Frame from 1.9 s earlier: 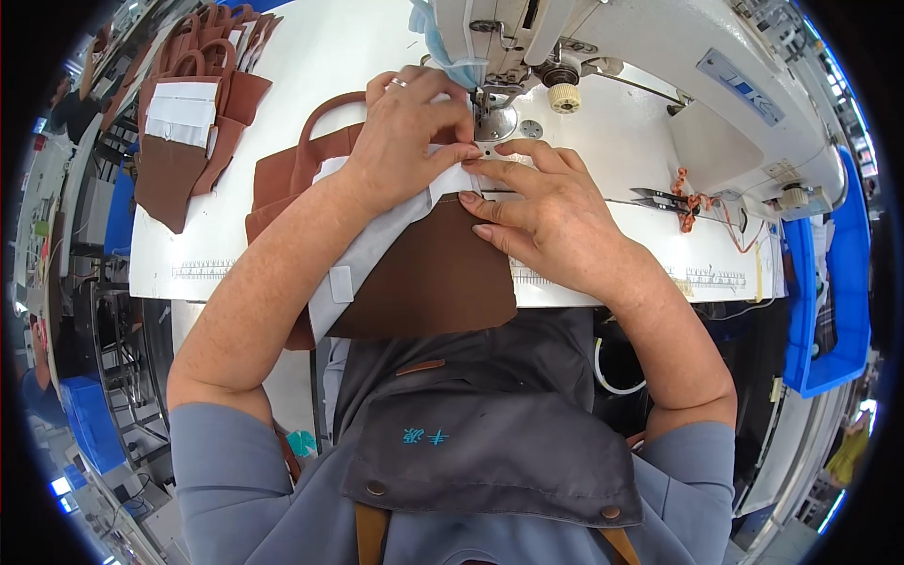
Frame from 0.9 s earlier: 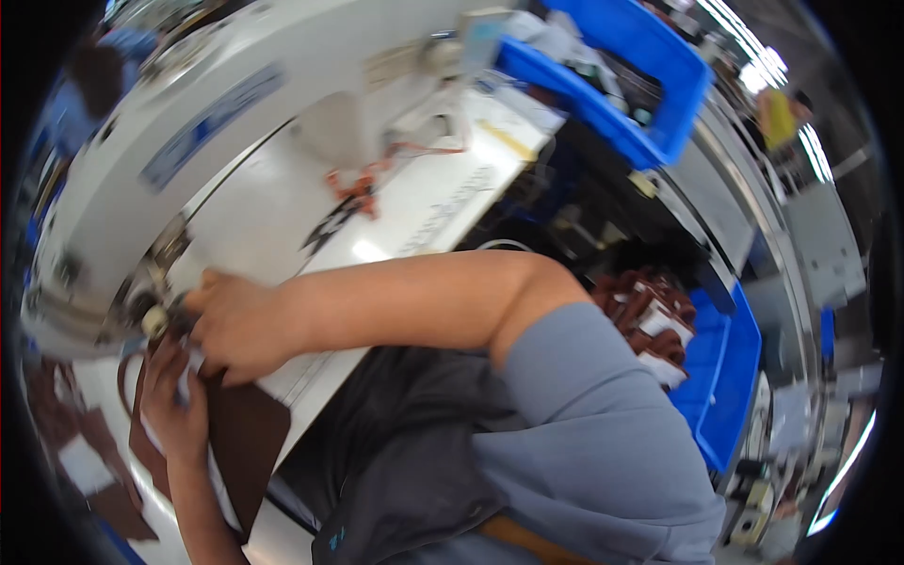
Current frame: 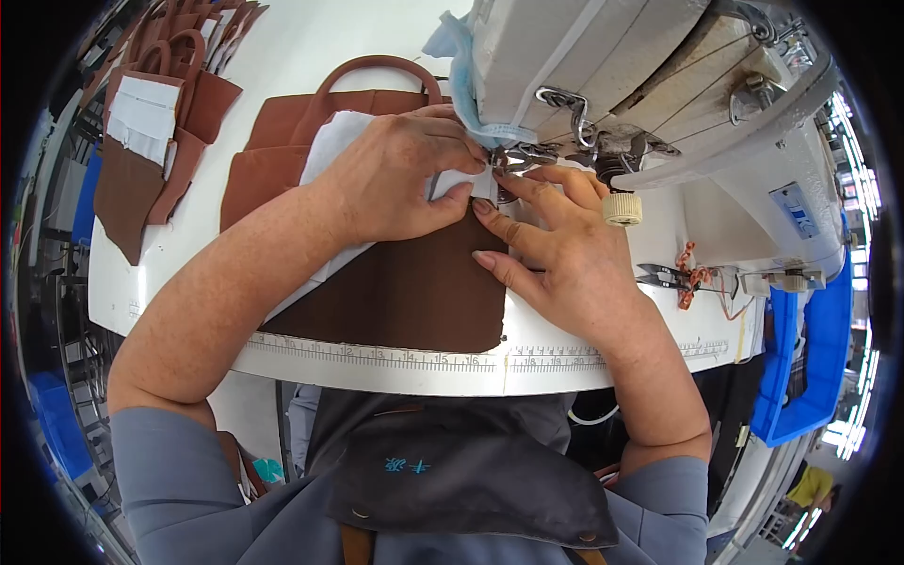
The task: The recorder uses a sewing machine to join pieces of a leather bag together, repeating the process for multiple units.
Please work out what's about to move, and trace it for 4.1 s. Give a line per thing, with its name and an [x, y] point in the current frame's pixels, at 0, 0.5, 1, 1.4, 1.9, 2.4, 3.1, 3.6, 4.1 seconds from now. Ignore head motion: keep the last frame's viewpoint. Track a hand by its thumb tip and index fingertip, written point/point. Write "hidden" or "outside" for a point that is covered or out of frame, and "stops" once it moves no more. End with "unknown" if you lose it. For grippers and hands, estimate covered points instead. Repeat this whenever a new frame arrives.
brown leather bag panel with handle and white lining: [374, 240] [373, 239] [381, 242] [373, 235] [374, 207] [355, 174] [384, 141] [391, 123] [358, 202]
left hand: [462, 186]/[478, 167] [459, 181]/[473, 161] [452, 208]/[463, 191] [444, 185]/[453, 171] [448, 170]/[455, 153] [463, 233]/[477, 188] [446, 169]/[452, 138] [426, 134]/[439, 99] [413, 251]/[364, 148]
right hand: [491, 263]/[490, 217] [486, 260]/[492, 213] [488, 247]/[493, 211] [483, 232]/[490, 199] [480, 222]/[502, 205] [502, 220]/[519, 201] [500, 223]/[506, 191] [501, 222]/[506, 187] [500, 229]/[497, 200]

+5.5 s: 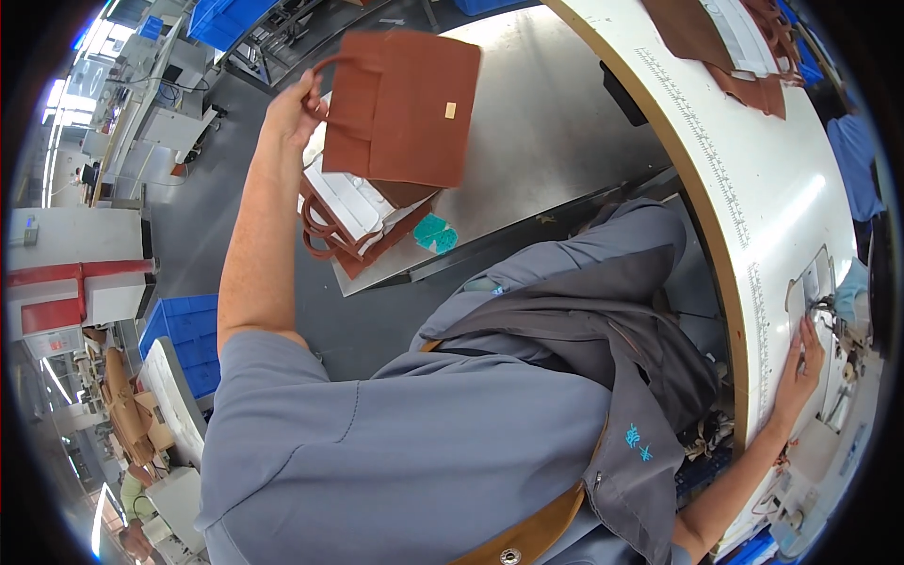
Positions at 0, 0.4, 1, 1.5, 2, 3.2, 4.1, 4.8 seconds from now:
brown leather bag panel with handle and white lining: [400, 113] [386, 170] [386, 170] [386, 170] [386, 170] hidden hidden hidden
brown leather bag panel with handle and white lining: [713, 31] [713, 31] [701, 7] outside [738, 352] [728, 340] [761, 370] [741, 380]
left hand: [311, 75]/[321, 78] [314, 175]/[293, 176] [756, 53]/[746, 26] unknown
right hand: [800, 341]/[804, 322] [801, 345]/[806, 327] [788, 345]/[797, 330] [785, 341]/[793, 328] [825, 352]/[812, 303] [785, 332]/[789, 325] [794, 390]/[807, 391] [770, 402]/[773, 402]

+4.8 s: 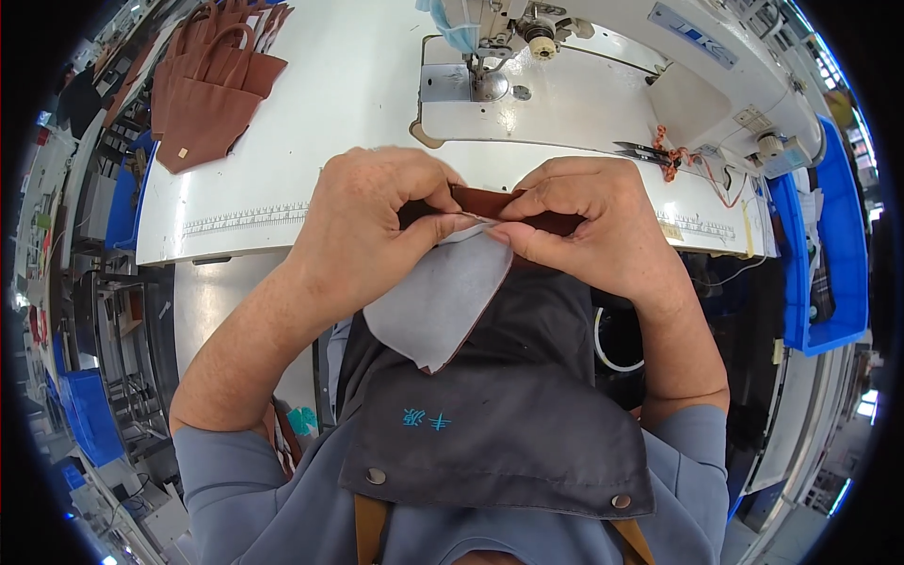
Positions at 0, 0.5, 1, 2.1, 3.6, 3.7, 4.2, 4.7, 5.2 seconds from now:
brown leather bag panel with handle and white lining: [459, 268] [459, 259] [454, 251] [469, 208] [463, 188] [459, 188] [458, 182] [458, 186] [390, 111]
left hand: [453, 225]/[442, 215] [456, 224]/[439, 216] [457, 216]/[439, 196] [463, 95]/[458, 88] [477, 113]/[460, 93] [487, 128]/[471, 90] [497, 155]/[490, 111] [490, 150]/[486, 111] [456, 123]/[463, 91]
right hand: [505, 233]/[517, 218] [509, 221]/[513, 212] [504, 221]/[515, 215] [516, 116]/[498, 105] [508, 97]/[501, 93] [507, 96]/[501, 92] [506, 99]/[504, 93] [503, 96]/[502, 93] [486, 138]/[487, 119]

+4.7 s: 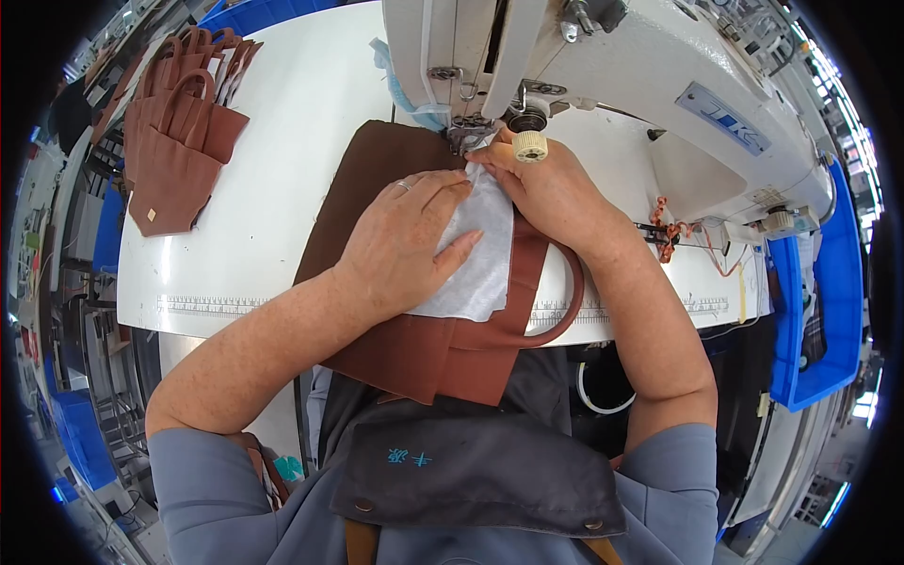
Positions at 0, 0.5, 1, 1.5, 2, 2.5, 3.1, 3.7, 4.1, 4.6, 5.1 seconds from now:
brown leather bag panel with handle and white lining: [431, 275] [356, 189] [353, 195] [350, 174] [354, 176] [352, 169] [347, 158] [348, 151] [341, 160] [355, 294] [355, 262]
left hand: [467, 236]/[464, 189] [430, 200]/[439, 160] [426, 219]/[446, 178] [417, 169]/[440, 155] [427, 184]/[442, 173] [435, 178]/[441, 174] [435, 167]/[443, 163] [439, 166]/[438, 166] [435, 173]/[441, 167] [321, 197]/[311, 198] [237, 251]/[235, 247]
right hand: [484, 166]/[484, 159] [463, 223]/[466, 194] [471, 216]/[476, 179] [466, 204]/[476, 168] [470, 194]/[475, 184] [478, 193]/[479, 183] [496, 172]/[503, 165] [543, 105]/[517, 138] [526, 118]/[519, 145] [488, 202]/[489, 199] [472, 189]/[431, 205]

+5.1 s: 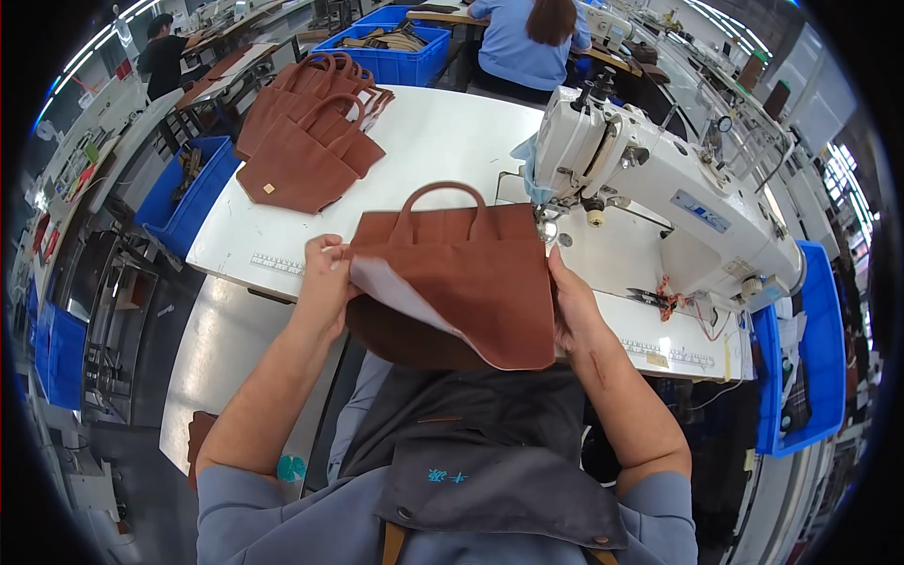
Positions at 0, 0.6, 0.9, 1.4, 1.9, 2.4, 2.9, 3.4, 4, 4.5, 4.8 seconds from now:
brown leather bag panel with handle and white lining: [452, 282] [464, 286] [459, 288] [450, 276] [456, 291] [497, 331] [509, 333] [507, 325] [521, 327] stops
left hand: [354, 246]/[347, 244] [470, 373]/[493, 326] [462, 356]/[495, 326] [401, 249]/[408, 256] [450, 271]/[474, 211] [530, 275]/[534, 264] [526, 287]/[525, 278] [515, 285]/[510, 277] [517, 294]/[507, 287] [516, 286]/[506, 282] [514, 273]/[514, 265]
right hand: [547, 249]/[514, 257] [545, 259]/[516, 255] [539, 260]/[506, 255] [503, 249]/[498, 254] [487, 269]/[501, 256] [552, 308]/[560, 285] [547, 301]/[554, 289] [548, 301]/[552, 293] [554, 312]/[558, 307] [554, 312]/[564, 315] [553, 303]/[572, 306]

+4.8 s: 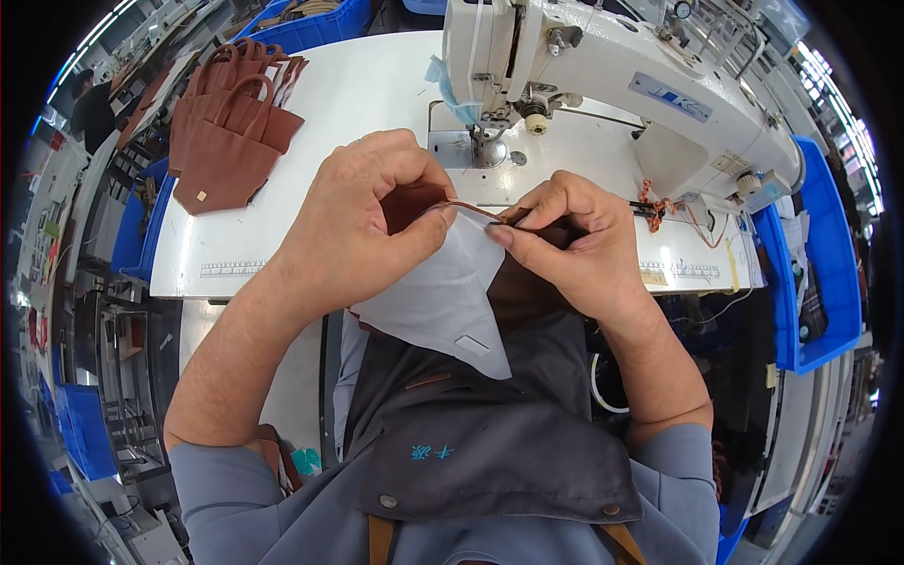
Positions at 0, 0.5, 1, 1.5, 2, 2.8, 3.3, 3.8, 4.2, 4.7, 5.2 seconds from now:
brown leather bag panel with handle and white lining: [459, 282] [390, 274] [388, 248] [390, 255] [398, 247] [408, 224] [410, 215] [407, 201] [403, 197] [400, 190] [398, 181]
left hand: [437, 215]/[436, 205] [447, 206]/[447, 204] [453, 253]/[463, 229] [444, 233]/[454, 218] [443, 208]/[458, 194] [460, 165]/[457, 159] [463, 153]/[467, 142] [459, 149]/[477, 132] [454, 171]/[459, 155] [464, 190]/[475, 174] [456, 183]/[469, 167]
right hand: [497, 240]/[522, 240] [463, 246]/[461, 233] [482, 268]/[471, 238] [480, 271]/[473, 243] [484, 257]/[478, 231] [484, 218]/[478, 194] [486, 209]/[490, 186] [481, 204]/[485, 181] [487, 204]/[488, 179] [489, 199]/[492, 176] [489, 196]/[489, 172]

